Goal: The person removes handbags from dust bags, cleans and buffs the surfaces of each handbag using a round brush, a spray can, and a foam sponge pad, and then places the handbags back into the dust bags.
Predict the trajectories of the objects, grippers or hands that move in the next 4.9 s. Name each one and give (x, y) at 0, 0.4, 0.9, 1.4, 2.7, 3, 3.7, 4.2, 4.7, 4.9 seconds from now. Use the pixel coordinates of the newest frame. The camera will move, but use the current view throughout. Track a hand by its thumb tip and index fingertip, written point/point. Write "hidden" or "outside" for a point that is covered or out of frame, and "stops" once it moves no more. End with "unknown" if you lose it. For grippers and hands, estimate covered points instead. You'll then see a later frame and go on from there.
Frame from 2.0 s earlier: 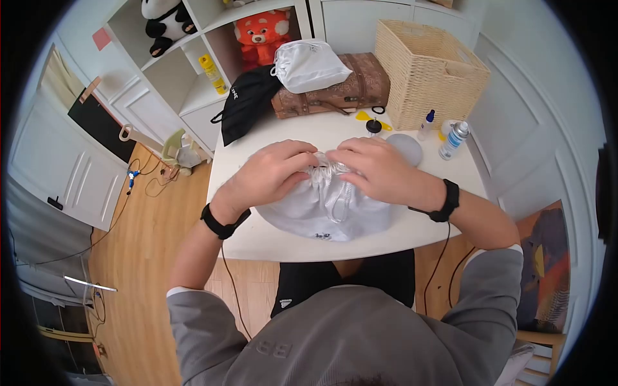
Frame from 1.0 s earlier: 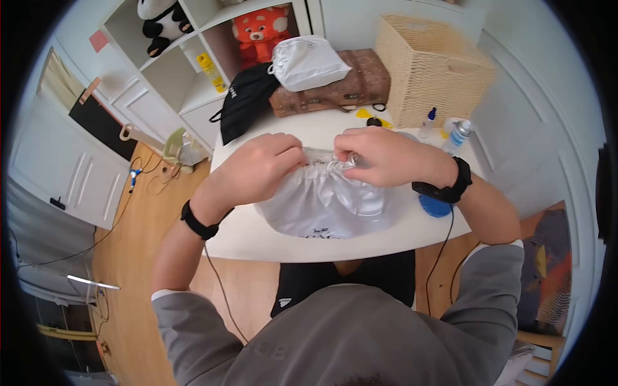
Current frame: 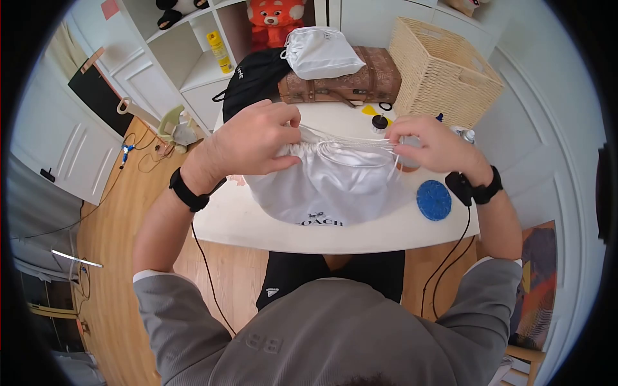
large white Coach dust bag: (323, 183) (328, 184) (324, 193) (319, 177) (316, 219) (313, 218) (311, 221) (318, 223) stops
left hand: (290, 161)/(287, 144) (296, 158)/(295, 140) (297, 164)/(299, 142) (253, 131)/(241, 128) (245, 195)/(258, 165) (243, 176)/(259, 155) (255, 191)/(266, 173) (254, 204)/(260, 165) (254, 222)/(259, 175) (254, 223)/(257, 174)
right hand: (399, 151)/(396, 145) (386, 129)/(371, 115) (319, 167)/(314, 151) (386, 142)/(404, 154) (384, 214)/(387, 176) (386, 202)/(383, 172) (378, 207)/(378, 185) (393, 181)/(381, 154) (334, 186)/(329, 165) (332, 179)/(333, 170)

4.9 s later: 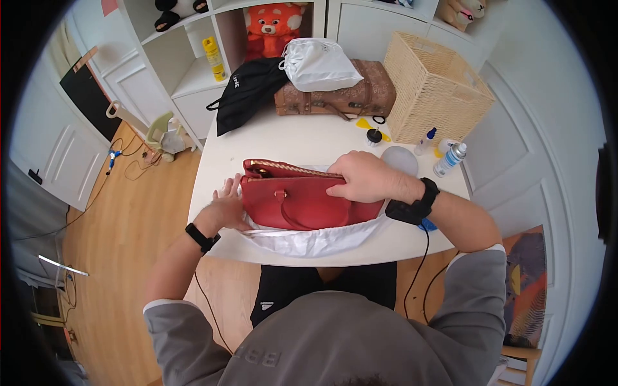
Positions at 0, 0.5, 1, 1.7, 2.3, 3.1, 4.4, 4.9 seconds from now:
large white Coach dust bag: (311, 239) (315, 208) (315, 208) (314, 208) (316, 206) (314, 205) (331, 198) (306, 163)
red leather handbag: (309, 197) (373, 46) (383, 48) (375, 66) (379, 73) stops
right hand: (334, 194)/(333, 184) (411, 56)/(409, 60) (391, 24)/(388, 29) (374, 33)/(386, 39) (389, 208)/(376, 196) (400, 192)/(406, 187) (425, 174)/(431, 173) (423, 135)/(429, 141)

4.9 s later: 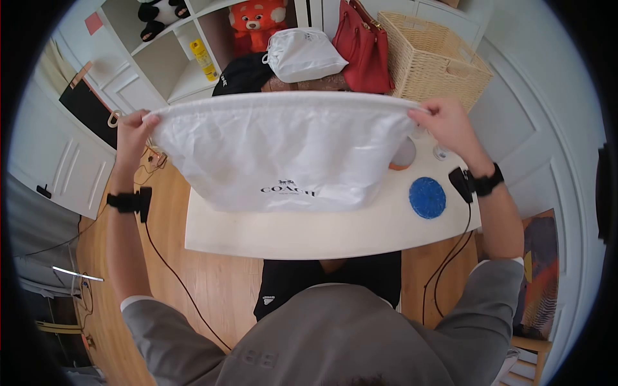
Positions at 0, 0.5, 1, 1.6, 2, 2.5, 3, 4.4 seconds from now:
large white Coach dust bag: (285, 154) (254, 91) (286, 184) (287, 198) (286, 172) (296, 175) (291, 173) (283, 181)
left hand: (156, 115)/(155, 124) (112, 103)/(107, 84) (192, 238)/(202, 227) (185, 237)/(183, 232) (198, 150)/(199, 146) (216, 174)/(219, 149) (222, 177)/(219, 147) (204, 183)/(206, 145)
right hand: (410, 115)/(419, 121) (405, 51)/(401, 40) (386, 224)/(386, 218) (392, 239)/(389, 232) (379, 145)/(379, 147) (372, 149)/(376, 143) (363, 158)/(368, 137) (304, 200)/(307, 160)

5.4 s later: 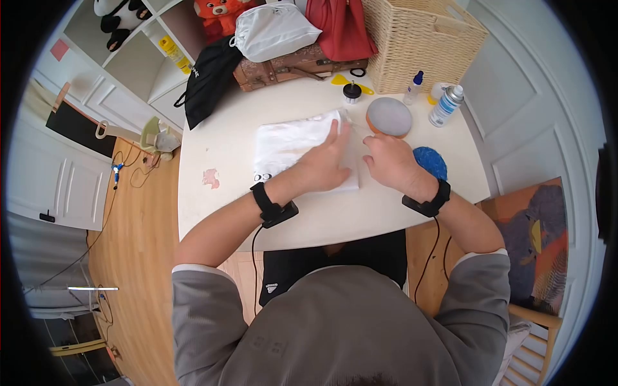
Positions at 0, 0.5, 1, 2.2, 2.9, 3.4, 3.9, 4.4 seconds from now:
large white Coach dust bag: (299, 150) (300, 157) (221, 161) (189, 157) stops
small white Coach dust bag: (275, 32) (275, 32) (275, 32) (276, 29) (272, 104) (303, 153) (299, 149) (309, 150)
left hand: (343, 172)/(343, 125) (278, 193)/(278, 137) (249, 203)/(207, 179) (260, 31)/(258, 39) (215, 119)/(224, 108) (252, 173)/(257, 135) (259, 164)/(257, 112) (280, 151)/(271, 120)
right hand: (368, 161)/(368, 148) (349, 191)/(325, 139) (307, 150)/(297, 119) (362, 166)/(366, 159) (332, 104)/(353, 70) (341, 172)/(351, 140) (357, 155)/(359, 115) (352, 110)/(348, 103)

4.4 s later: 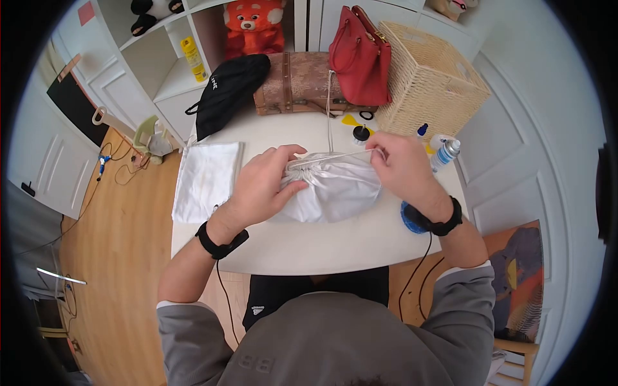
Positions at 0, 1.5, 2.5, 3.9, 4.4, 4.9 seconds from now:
small white Coach dust bag: (328, 187) (314, 200) (319, 203) (314, 209) (314, 226) (318, 226)
left hand: (304, 184)/(300, 154) (290, 189)/(291, 178) (235, 180)/(246, 164) (246, 197)/(250, 174) (259, 210)/(262, 198) (260, 219)/(260, 206)
right hand: (374, 157)/(371, 151) (333, 196)/(332, 189) (389, 183)/(378, 155) (367, 200)/(356, 159) (358, 220)/(354, 194) (361, 197)/(368, 145)

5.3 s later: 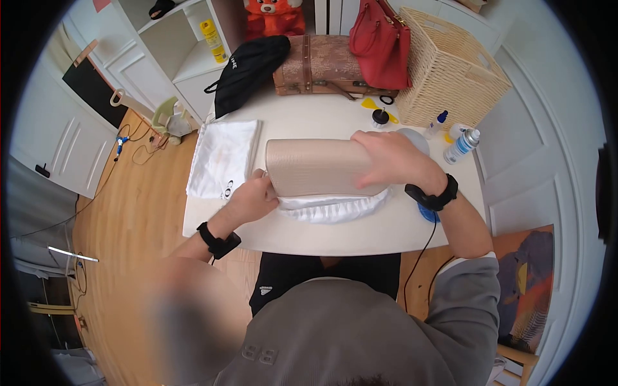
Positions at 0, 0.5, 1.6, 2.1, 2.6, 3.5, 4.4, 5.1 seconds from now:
small white Coach dust bag: (330, 207) (332, 193) (340, 192) (341, 193) (332, 184) (326, 99) (320, 100) (334, 100)
beige leather handbag: (323, 168) (346, 129) (319, 43) stops
left hand: (274, 200)/(274, 185) (276, 194)/(279, 176) (292, 225)/(295, 174) (287, 223)/(293, 174) (266, 177)/(277, 157) (240, 86)/(252, 75) (241, 63)/(236, 65) (248, 73)/(237, 73)
right hand: (362, 183)/(358, 148) (382, 168)/(394, 139) (335, 41)/(342, 46) (382, 174)/(381, 167) (390, 161)/(386, 152) (409, 84)/(407, 81) (395, 89)/(402, 86) (416, 80)/(421, 77)

